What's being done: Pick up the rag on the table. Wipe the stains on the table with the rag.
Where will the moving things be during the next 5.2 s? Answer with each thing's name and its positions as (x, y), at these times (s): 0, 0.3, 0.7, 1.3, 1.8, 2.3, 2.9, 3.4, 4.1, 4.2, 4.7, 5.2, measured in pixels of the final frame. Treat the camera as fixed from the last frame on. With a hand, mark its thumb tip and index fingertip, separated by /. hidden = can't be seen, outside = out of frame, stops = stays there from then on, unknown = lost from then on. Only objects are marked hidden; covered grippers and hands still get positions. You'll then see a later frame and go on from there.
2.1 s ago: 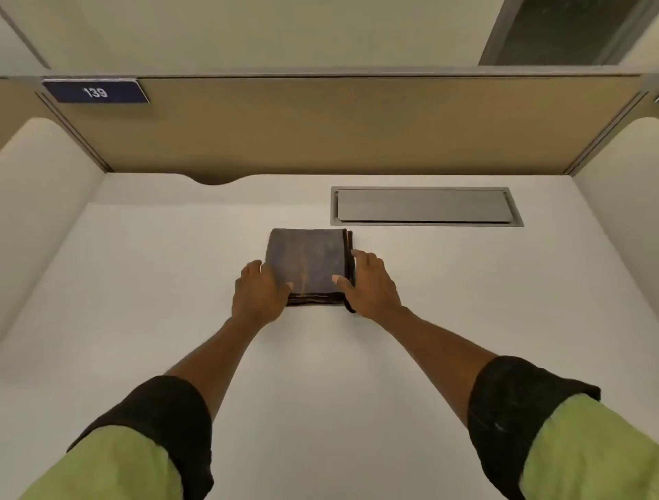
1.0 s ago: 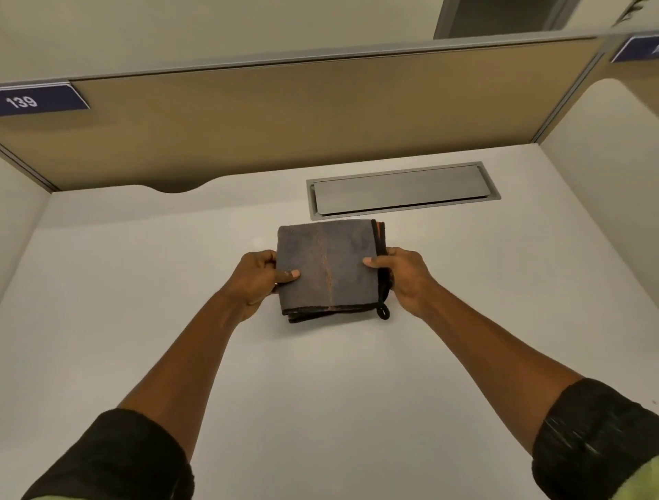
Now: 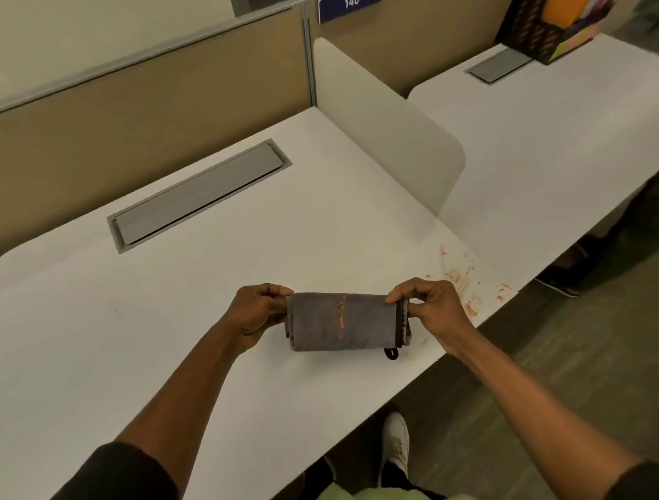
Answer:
gray rag with black trim: (346, 322) (380, 338) (381, 331) (390, 329) (388, 316) (393, 301) (389, 308) (404, 266) (398, 312) (391, 332) (414, 296) (437, 269)
left hand: (286, 312)/(292, 302) (333, 304)/(334, 295) (334, 322)/(322, 302) (350, 354)/(326, 323) (343, 353)/(326, 324) (357, 355)/(328, 324) stops
right hand: (403, 315)/(392, 302) (441, 357)/(431, 344) (401, 349)/(394, 326) (379, 349)/(375, 310) (372, 326)/(370, 290) (376, 312)/(374, 276) (369, 322)/(364, 285) (381, 274)/(388, 239) (375, 324)/(380, 284) (377, 352)/(372, 312) (388, 303)/(405, 266) (415, 275)/(435, 239)

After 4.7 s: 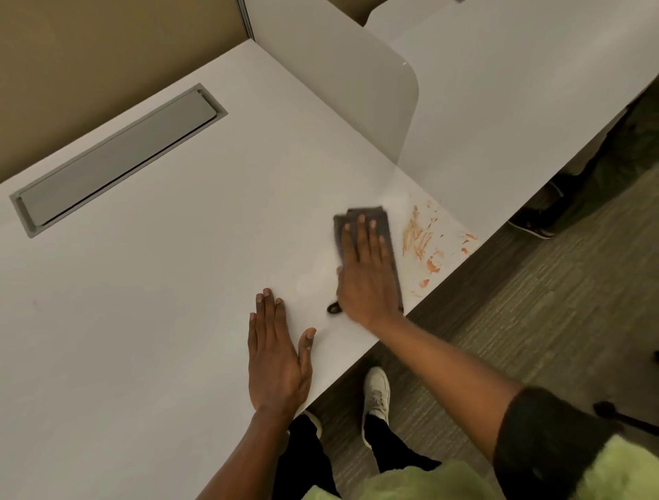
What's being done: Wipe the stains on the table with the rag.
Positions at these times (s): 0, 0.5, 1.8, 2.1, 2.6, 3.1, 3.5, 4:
gray rag with black trim: (368, 258) (394, 224) (450, 246) (375, 237) (379, 242) (395, 261) (428, 248) (433, 252)
right hand: (340, 268)/(355, 225) (371, 233)/(390, 190) (423, 241)/(456, 215) (358, 236)/(364, 199) (368, 239)/(379, 204) (380, 260)/(397, 222) (410, 254)/(425, 209) (419, 259)/(430, 213)

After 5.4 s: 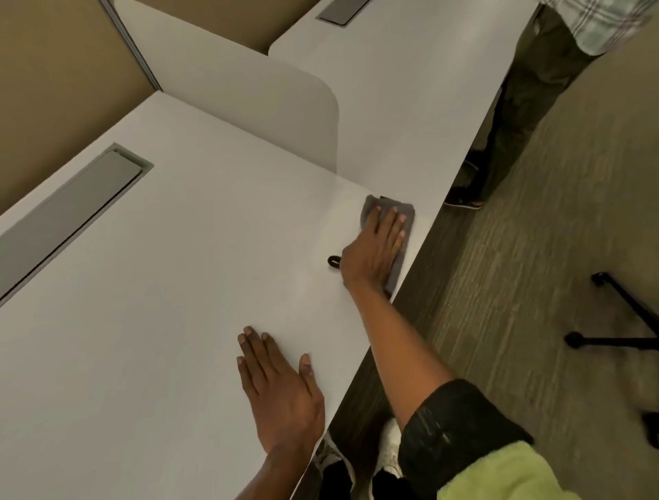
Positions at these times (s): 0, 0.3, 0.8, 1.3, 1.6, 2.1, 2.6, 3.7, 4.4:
gray rag with black trim: (383, 241) (336, 223) (362, 254) (381, 259) (418, 228) (383, 283) (358, 273) (339, 212) (335, 276)
right hand: (366, 240)/(385, 204) (333, 233)/(315, 196) (347, 265)/(350, 222) (375, 268)/(383, 228) (417, 240)/(427, 203) (385, 289)/(380, 251) (354, 284)/(343, 246) (333, 216)/(324, 187) (331, 289)/(322, 253)

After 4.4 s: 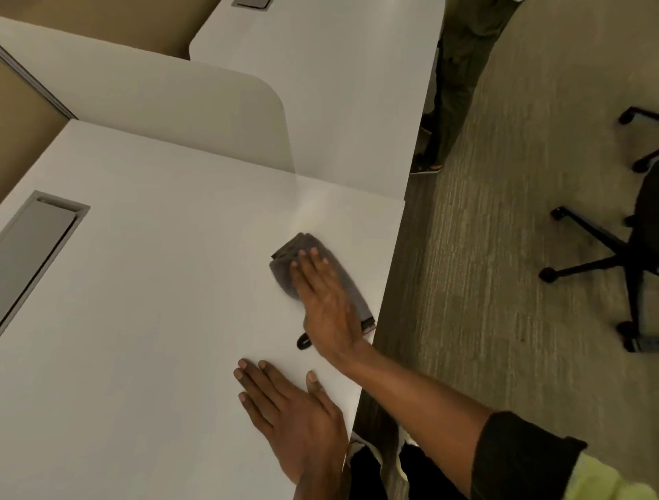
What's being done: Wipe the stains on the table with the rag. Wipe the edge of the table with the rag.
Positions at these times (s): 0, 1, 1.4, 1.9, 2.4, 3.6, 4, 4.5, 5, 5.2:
gray rag with black trim: (320, 283) (376, 302) (385, 336) (391, 362) (394, 319) (398, 291) (397, 285) (393, 275) (400, 255) (409, 239)
left hand: (304, 374)/(257, 366) (308, 372)/(258, 362) (305, 328)/(294, 315) (353, 254)/(332, 238) (355, 255)/(335, 239) (352, 255)/(334, 238) (351, 255)/(332, 238) (350, 255)/(329, 239) (353, 253)/(333, 236) (357, 253)/(331, 237)
right hand: (319, 298)/(300, 263) (379, 329)/(373, 280) (380, 342)/(397, 308) (392, 370)/(405, 327) (394, 323)/(408, 288) (399, 293)/(408, 262) (396, 288)/(410, 255) (395, 280)/(404, 248) (401, 264)/(404, 232) (410, 241)/(408, 212)

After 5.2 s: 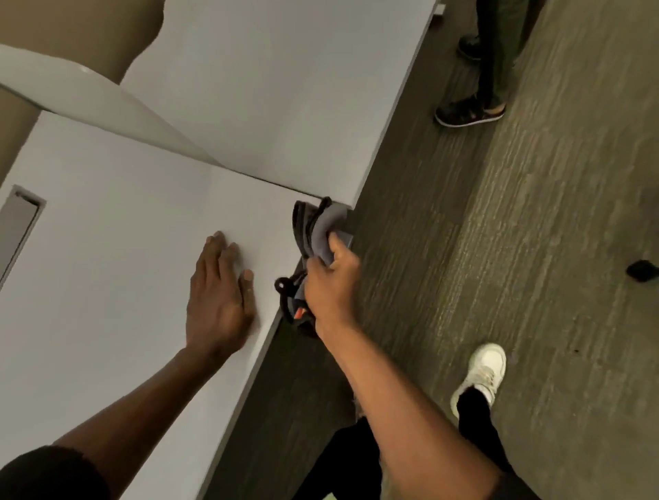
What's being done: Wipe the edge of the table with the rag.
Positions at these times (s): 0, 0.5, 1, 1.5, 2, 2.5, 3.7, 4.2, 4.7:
gray rag with black trim: (314, 256) (354, 300) (383, 236) (335, 199) (340, 200) (375, 163) (308, 191) (253, 174) (323, 201)
left hand: (248, 269)/(233, 245) (258, 231)/(220, 241) (262, 224)/(226, 238) (264, 224)/(232, 239) (268, 225)/(235, 239) (267, 232)/(235, 240) (259, 238)/(237, 241) stops
right hand: (314, 259)/(321, 218) (355, 303)/(341, 269) (382, 225)/(368, 212) (345, 204)/(317, 188) (348, 205)/(320, 188) (376, 170)/(364, 151) (319, 194)/(287, 179) (270, 162)/(238, 169) (335, 199)/(300, 176)

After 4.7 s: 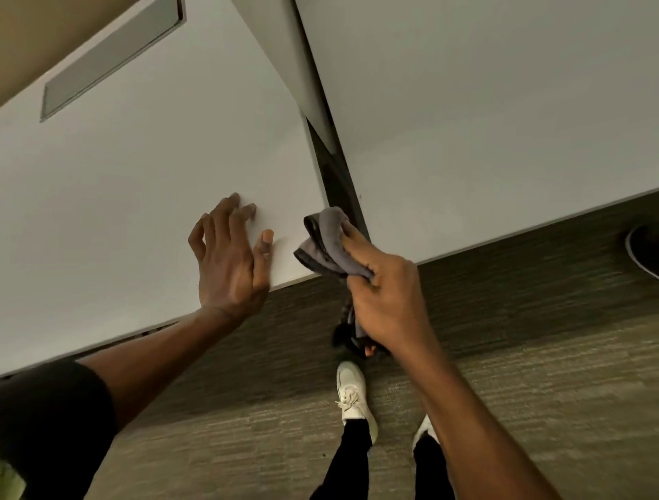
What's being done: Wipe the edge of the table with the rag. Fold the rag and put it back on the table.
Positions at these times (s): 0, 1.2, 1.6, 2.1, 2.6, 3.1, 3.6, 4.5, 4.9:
gray rag with black trim: (336, 263) (329, 303) (297, 270) (179, 337) (209, 304) (158, 313) (68, 315) outside outside
left hand: (262, 233)/(253, 216) (245, 229)/(241, 212) (119, 311)/(119, 277) (119, 362)/(77, 318) (131, 361)/(80, 316) (127, 362)/(81, 313) (31, 316)/(64, 331) outside outside
right hand: (351, 271)/(340, 221) (341, 304)/(345, 247) (307, 290)/(296, 241) (181, 359)/(153, 305) (228, 323)/(206, 260) (163, 333)/(133, 293) (88, 314)/(33, 282) outside outside

